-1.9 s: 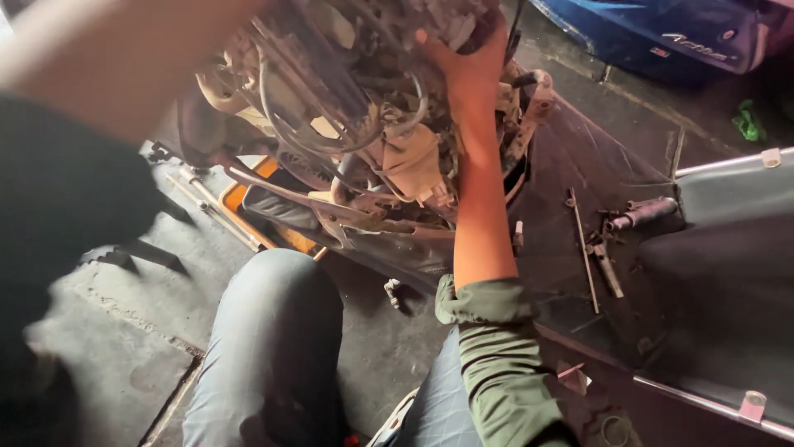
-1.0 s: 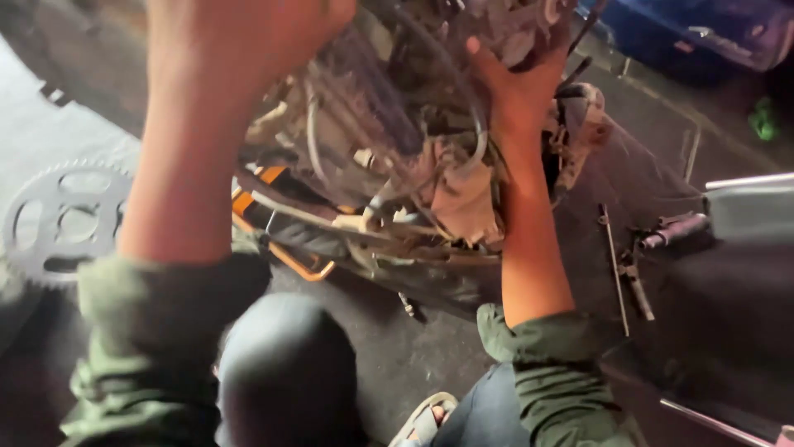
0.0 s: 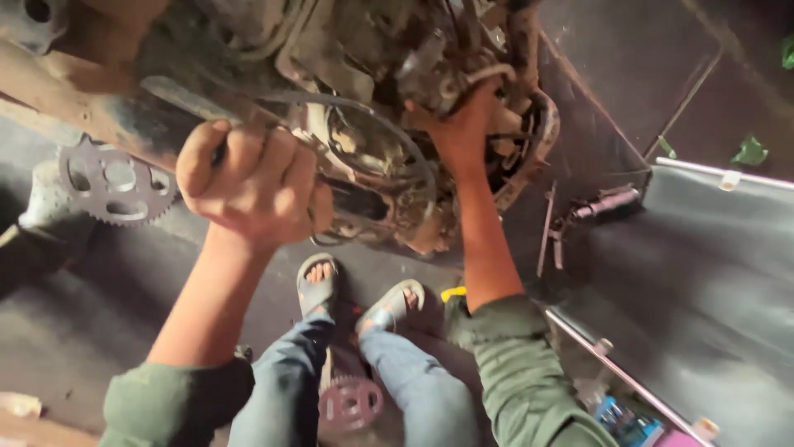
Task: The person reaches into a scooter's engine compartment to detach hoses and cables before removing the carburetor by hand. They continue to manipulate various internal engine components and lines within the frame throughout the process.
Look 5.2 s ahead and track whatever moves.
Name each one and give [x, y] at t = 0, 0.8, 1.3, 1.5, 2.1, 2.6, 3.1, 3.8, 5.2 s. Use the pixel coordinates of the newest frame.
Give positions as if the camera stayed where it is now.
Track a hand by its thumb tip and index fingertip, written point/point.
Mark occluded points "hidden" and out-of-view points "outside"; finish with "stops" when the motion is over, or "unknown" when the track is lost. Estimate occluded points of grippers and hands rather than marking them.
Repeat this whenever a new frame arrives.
metal carburetor with curved pipe: [444, 72] [438, 65] [443, 77] [441, 78] [442, 82] [447, 88] [441, 98] [434, 93] [431, 99]
left hand: [314, 167]/[296, 146] [367, 137]/[355, 128] [392, 104]/[405, 57] [390, 102]/[408, 53] [398, 102]/[406, 54] [396, 97]/[413, 55] [395, 90]/[417, 57] [395, 95]/[406, 64] [394, 101]/[403, 70]
right hand: [409, 100]/[488, 52] [409, 100]/[445, 41] [411, 116]/[450, 61] [410, 113]/[450, 62] [417, 108]/[466, 61] [425, 105]/[476, 75] [422, 120]/[475, 92] [428, 115]/[456, 88] [416, 119]/[475, 83]

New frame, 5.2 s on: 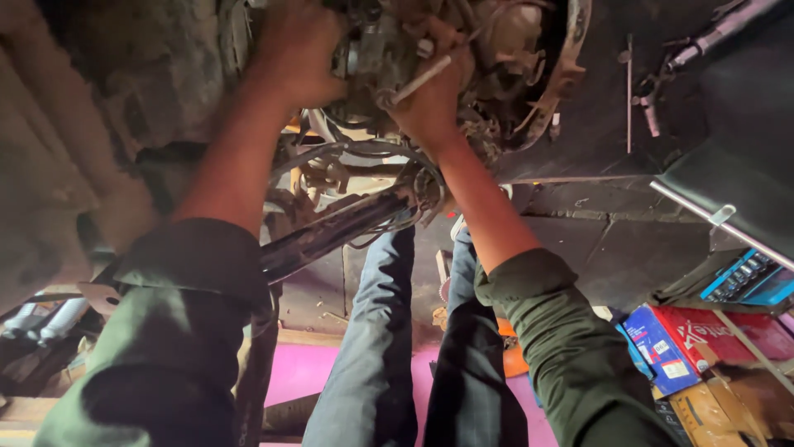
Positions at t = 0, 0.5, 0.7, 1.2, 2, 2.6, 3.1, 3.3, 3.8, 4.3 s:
metal carburetor with curved pipe: [378, 60] [375, 55] [372, 47] [368, 42] [369, 58] [361, 57] [366, 46] [364, 41] [364, 50] [369, 56]
left hand: [341, 80]/[335, 40] [340, 87]/[333, 52] [340, 86]/[336, 48] [337, 83]/[338, 37] [335, 97]/[333, 51] [337, 96]/[332, 38] [329, 93]/[331, 48] [331, 95]/[327, 53] [334, 96]/[322, 58] [330, 95]/[319, 66]
right hand: [375, 84]/[418, 23] [379, 83]/[411, 13] [377, 82]/[403, 13] [370, 83]/[405, 21] [375, 99]/[413, 2] [346, 99]/[393, 9] [349, 73]/[401, 4] [340, 66]/outside [353, 70]/[399, 5] [379, 20]/[403, 33]

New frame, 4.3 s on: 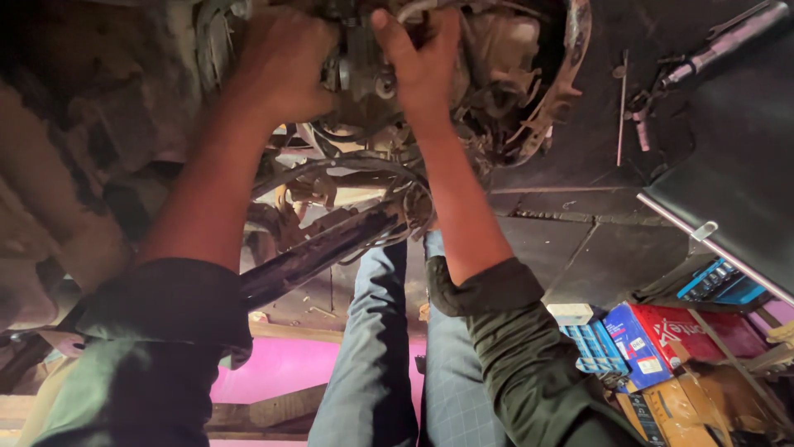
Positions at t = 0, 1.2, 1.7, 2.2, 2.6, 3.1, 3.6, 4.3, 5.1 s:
left hand: [326, 95]/[315, 64] [332, 95]/[332, 52] [330, 93]/[329, 62] [327, 92]/[323, 65] [330, 94]/[324, 67] [328, 99]/[319, 65] [327, 97]/[324, 62] [318, 99]/[314, 63] [306, 50]/[308, 36]
right hand: [381, 21]/[407, 34] [390, 39]/[405, 16] [380, 26]/[398, 13] [375, 1]/[399, 17] [380, 2]/[392, 21] [375, 32]/[410, 30] [370, 8]/[390, 21] [370, 6]/[390, 21] [407, 8]/[410, 43]

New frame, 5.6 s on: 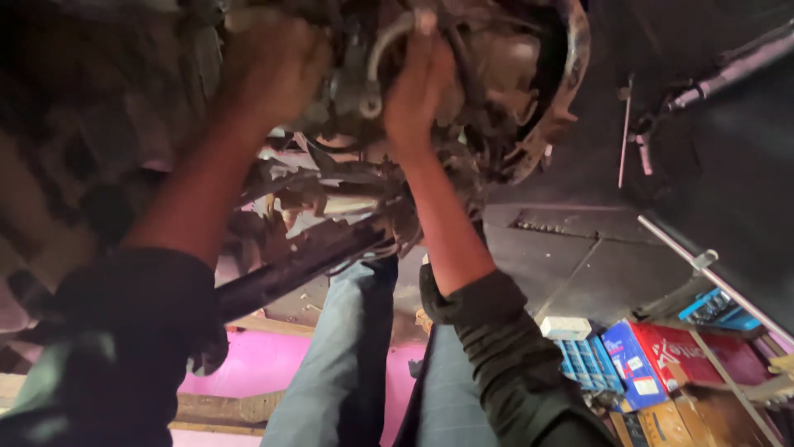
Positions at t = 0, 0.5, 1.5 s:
metal carburetor with curved pipe: [362, 72] [349, 71] [339, 79]
left hand: [325, 34]/[301, 57] [320, 45]/[295, 46] [311, 47]/[302, 29]
right hand: [428, 26]/[416, 59] [406, 30]/[408, 70] [378, 72]/[382, 52]

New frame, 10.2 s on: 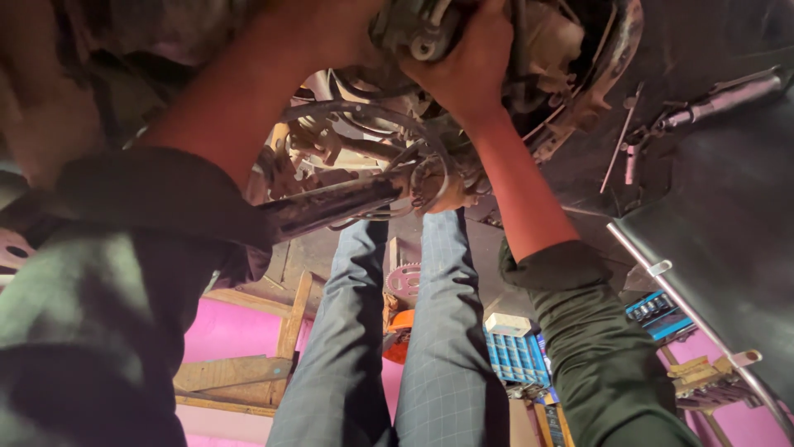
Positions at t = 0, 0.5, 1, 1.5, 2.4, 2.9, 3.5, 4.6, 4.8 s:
metal carburetor with curved pipe: [416, 25] [416, 29] [425, 38] [431, 43] [414, 42] [446, 46] [447, 41] hidden hidden
right hand: [395, 47]/outside [436, 77]/outside [420, 85]/[475, 22] [491, 139]/[545, 101] [608, 181]/[636, 173] [604, 190]/[645, 185] [640, 76]/[604, 103] unknown

